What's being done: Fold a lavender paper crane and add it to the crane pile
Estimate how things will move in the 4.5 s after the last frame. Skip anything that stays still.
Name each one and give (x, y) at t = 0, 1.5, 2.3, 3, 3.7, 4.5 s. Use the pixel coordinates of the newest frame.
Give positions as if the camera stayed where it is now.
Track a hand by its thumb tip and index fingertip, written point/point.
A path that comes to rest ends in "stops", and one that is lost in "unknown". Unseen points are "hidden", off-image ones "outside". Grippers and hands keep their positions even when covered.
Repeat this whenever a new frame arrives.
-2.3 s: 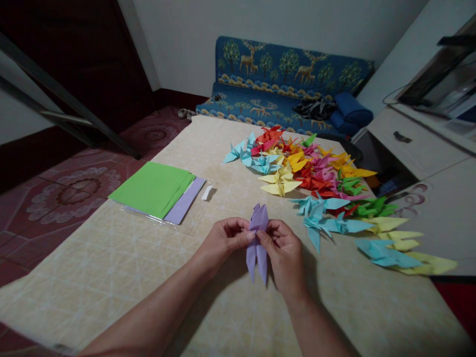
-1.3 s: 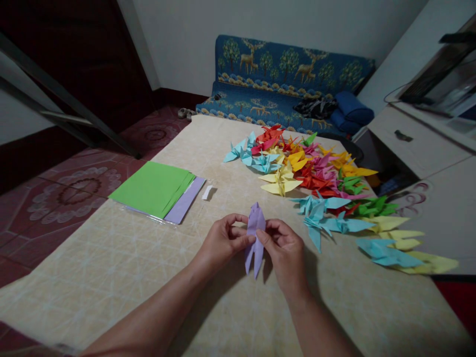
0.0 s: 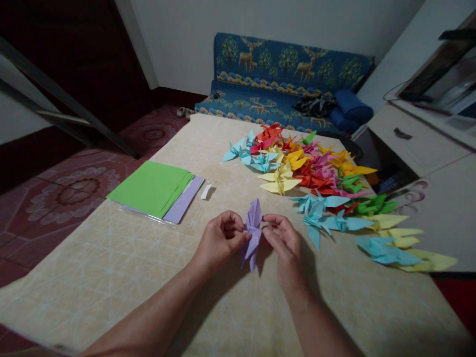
lavender paper crane: (253, 233) (255, 229) (250, 244) (247, 246) (251, 247) (250, 235)
left hand: (256, 236)/(241, 230) (257, 229)/(257, 233) (255, 229)/(247, 228) (253, 227)/(247, 228) (249, 231)/(253, 235) (257, 233)/(243, 217)
right hand: (262, 230)/(264, 220) (258, 228)/(260, 226) (257, 233)/(254, 226) (258, 233)/(252, 232) (262, 232)/(254, 234) (256, 231)/(263, 222)

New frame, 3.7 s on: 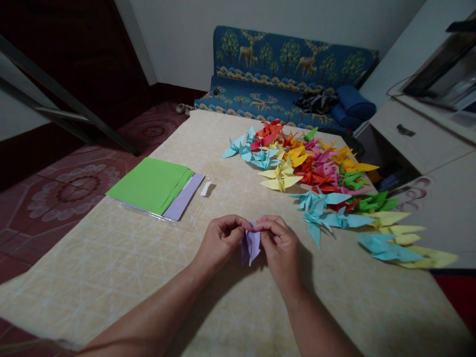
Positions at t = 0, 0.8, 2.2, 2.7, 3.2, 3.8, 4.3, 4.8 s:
lavender paper crane: (251, 244) (250, 232) (250, 239) (250, 248) (249, 251) (249, 242) (252, 234) (253, 239)
left hand: (250, 228)/(253, 232) (257, 230)/(243, 214) (257, 231)/(256, 232) (254, 230)/(251, 232) (250, 230)/(248, 234) (257, 236)/(245, 225) (254, 233)/(249, 227) (256, 233)/(251, 229)
right hand: (262, 229)/(254, 231) (256, 228)/(263, 219) (256, 230)/(258, 233) (258, 231)/(253, 230) (262, 234)/(249, 235) (264, 231)/(255, 233) (259, 229)/(261, 225) (263, 226)/(261, 227)

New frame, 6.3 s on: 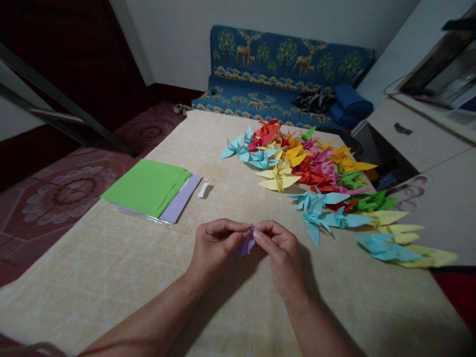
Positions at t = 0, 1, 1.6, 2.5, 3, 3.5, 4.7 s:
lavender paper crane: (246, 244) (246, 247) (251, 233) (255, 240) (254, 244) (251, 249) (261, 246)
left hand: (250, 232)/(250, 228) (253, 232)/(248, 237) (260, 243)/(263, 226) (257, 230)/(255, 232) (253, 228)/(251, 224) (253, 229)/(246, 233) (258, 237)/(261, 233)
right hand: (255, 232)/(255, 232) (256, 235)/(257, 242) (261, 227)/(264, 238) (260, 226)/(260, 226) (260, 227)/(257, 227) (255, 230)/(251, 229) (260, 227)/(260, 226)

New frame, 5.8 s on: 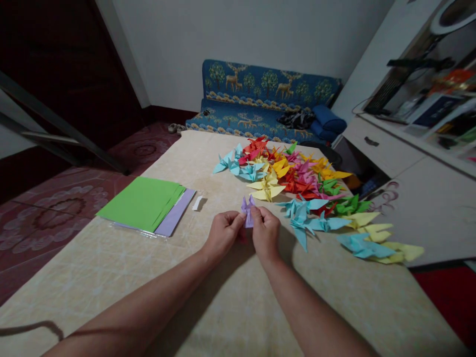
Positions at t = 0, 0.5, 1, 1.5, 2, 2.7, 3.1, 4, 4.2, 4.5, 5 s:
lavender paper crane: (248, 212) (248, 213) (247, 204) (244, 203) (246, 205) (247, 207) (244, 207) stops
left hand: (251, 214)/(246, 232) (244, 202)/(242, 220) (250, 208)/(244, 207) (245, 207)/(238, 208) (242, 208)/(245, 209) (247, 213)/(239, 207) (243, 211)/(241, 212) stops
right hand: (254, 207)/(251, 222) (254, 207)/(253, 223) (251, 208)/(256, 203) (250, 215)/(252, 214) (254, 213)/(254, 212) (251, 209)/(247, 215) (245, 212)/(245, 209) (246, 214)/(246, 211) (245, 215)/(245, 208) (245, 214)/(247, 216) (244, 215)/(251, 203)

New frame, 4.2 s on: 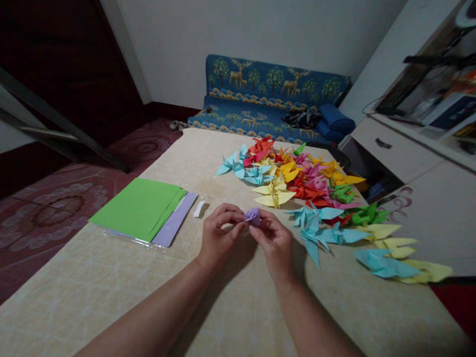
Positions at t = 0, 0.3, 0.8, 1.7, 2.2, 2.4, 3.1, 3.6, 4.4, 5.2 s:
lavender paper crane: (253, 216) (252, 215) (250, 216) (253, 222) (251, 227) (252, 223) (255, 234) (260, 230) (255, 220) (252, 223)
left hand: (249, 221)/(249, 222) (249, 221)/(248, 221) (250, 222)/(251, 222) (250, 226)/(250, 227) (249, 230)/(247, 228) (250, 228)/(250, 225) (260, 232)/(253, 236) (265, 238)/(251, 256) (260, 228)/(263, 244) (260, 233)/(261, 241)
right hand: (251, 226)/(252, 217) (252, 225)/(254, 226) (251, 226)/(258, 211) (252, 227)/(256, 221) (254, 228)/(255, 228) (254, 228)/(256, 227) (259, 221)/(265, 240) (254, 222)/(259, 230) (267, 218)/(269, 217) (257, 224)/(257, 220)

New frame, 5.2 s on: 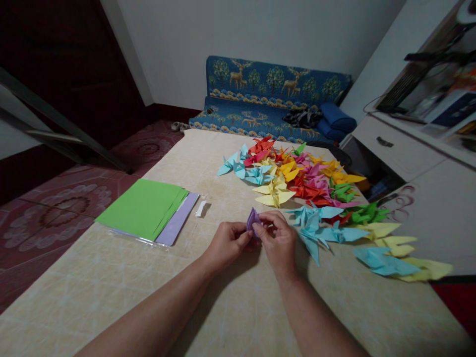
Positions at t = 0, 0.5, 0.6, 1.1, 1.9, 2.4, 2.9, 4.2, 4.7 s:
lavender paper crane: (253, 222) (253, 219) (252, 217) (245, 215) (245, 216) (256, 220) (258, 220) (251, 225) (257, 222)
left hand: (260, 232)/(261, 240) (257, 226)/(261, 233) (255, 223)/(259, 229) (247, 217)/(247, 230) (256, 223)/(251, 229) (259, 229)/(246, 221) (254, 219)/(249, 222) (246, 223)/(245, 226) (254, 223)/(251, 232)
right hand: (257, 223)/(258, 219) (261, 224)/(260, 227) (260, 225)/(259, 228) (255, 228)/(248, 235) (256, 232)/(254, 231) (256, 219)/(260, 226) (257, 220)/(258, 222) (255, 227)/(255, 221) (258, 220)/(263, 223)

